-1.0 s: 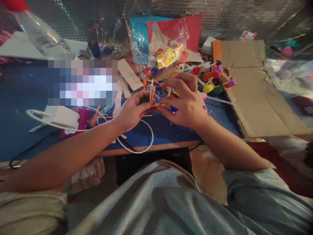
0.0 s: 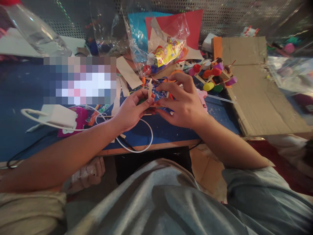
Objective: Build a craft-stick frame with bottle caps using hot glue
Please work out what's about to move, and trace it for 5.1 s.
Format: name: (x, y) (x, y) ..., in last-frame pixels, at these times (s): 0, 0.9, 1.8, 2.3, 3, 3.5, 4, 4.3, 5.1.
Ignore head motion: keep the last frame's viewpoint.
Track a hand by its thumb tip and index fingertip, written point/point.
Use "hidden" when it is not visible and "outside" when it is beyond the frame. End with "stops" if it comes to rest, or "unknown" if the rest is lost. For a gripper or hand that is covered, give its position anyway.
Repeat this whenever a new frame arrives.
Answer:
craft-stick frame with bottle caps: (154, 103) (155, 101) (149, 89) (153, 93) (160, 106) (162, 107) (167, 119) (161, 105) (157, 99)
pink hot glue gun: (202, 97) hidden (200, 97) (252, 58) (198, 68) (190, 83) (191, 85) (189, 85) (189, 83)
left hand: (157, 99)/(151, 99) (156, 97)/(149, 98) (147, 89)/(140, 88) (152, 96)/(144, 92) (156, 110)/(154, 105) (160, 110)/(154, 102) (165, 121)/(162, 113) (160, 108)/(153, 101) (150, 94)/(147, 91)
right hand: (156, 110)/(156, 106) (160, 104)/(156, 96) (196, 103)/(200, 108) (247, 80)/(233, 72) (181, 80)/(183, 78) (174, 90)/(176, 91) (170, 100)/(175, 91) (171, 96)/(174, 92) (170, 101)/(176, 90)

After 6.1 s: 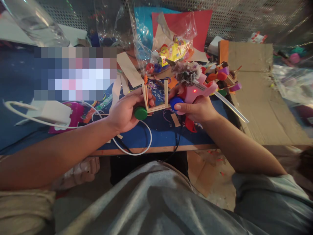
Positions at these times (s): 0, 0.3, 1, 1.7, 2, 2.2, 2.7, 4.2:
craft-stick frame with bottle caps: (158, 105) (159, 107) (158, 108) (160, 102) (161, 97) (162, 96) (161, 98) (163, 108)
pink hot glue gun: (196, 89) (196, 89) (195, 91) (197, 85) (198, 83) (199, 82) (196, 84) (195, 96)
left hand: (149, 94)/(148, 99) (152, 93)/(148, 104) (152, 94)/(146, 101) (138, 84)/(139, 89) (134, 84)/(141, 81) (142, 92)/(139, 78) (146, 86)/(134, 72) (155, 97)/(158, 104)
right hand: (173, 109)/(179, 95) (175, 108)/(180, 96) (173, 113)/(179, 97) (174, 103)/(180, 90) (175, 98)/(183, 87) (175, 97)/(183, 86) (173, 94)/(183, 86) (177, 111)/(177, 109)

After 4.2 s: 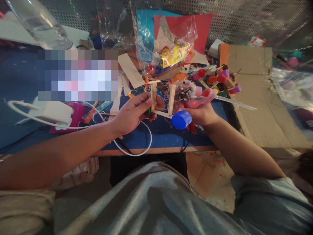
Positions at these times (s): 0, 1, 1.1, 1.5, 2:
left hand: (157, 98)/(160, 106) (156, 97)/(159, 97) (156, 97)/(159, 97) (157, 98)/(160, 96) (157, 100)/(157, 89)
right hand: (178, 112)/(178, 111) (175, 109)/(181, 106) (175, 109)/(181, 106) (169, 118)/(184, 112) (171, 117)/(179, 105)

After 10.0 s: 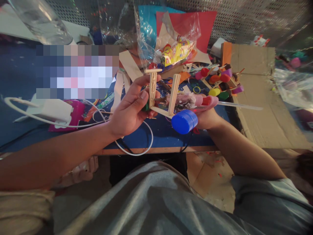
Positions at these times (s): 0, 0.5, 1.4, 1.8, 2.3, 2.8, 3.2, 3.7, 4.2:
craft-stick frame with bottle caps: (163, 106) (163, 106) (166, 113) (164, 110) (165, 111) (167, 115) stops
pink hot glue gun: (196, 102) (195, 102) (201, 99) (198, 103) (198, 100) (197, 101) (196, 102) (199, 101) (202, 99)
left hand: (151, 90)/(154, 79) (151, 90)/(153, 80) (158, 95)/(160, 88) (155, 92)/(159, 85) (155, 91)/(159, 85) (159, 96)/(162, 89) (157, 94)/(160, 87) (156, 93)/(160, 85) (158, 94)/(161, 87)
right hand: (171, 123)/(167, 110) (169, 120)/(165, 108) (171, 114)/(172, 104) (173, 122)/(169, 107) (171, 116)/(170, 102) unknown

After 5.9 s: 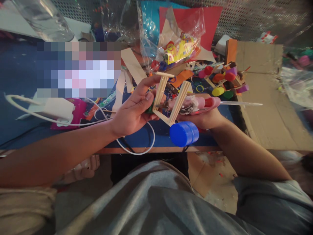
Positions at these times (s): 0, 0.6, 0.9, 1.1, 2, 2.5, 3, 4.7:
craft-stick frame with bottle caps: (167, 113) (167, 114) (170, 118) (168, 117) (166, 114) (167, 116) (167, 115) (170, 120)
pink hot glue gun: (197, 104) (203, 99) (203, 100) (202, 100) (201, 101) (207, 98) (198, 106) (209, 94)
left hand: (156, 92)/(164, 80) (159, 91)/(163, 81) (163, 96)/(167, 87) (162, 95)/(166, 86) (159, 90)/(163, 82) (161, 94)/(164, 86) (158, 93)/(163, 84) (163, 97)/(169, 88)
right hand: (172, 120)/(170, 112) (175, 114)/(173, 101) unknown

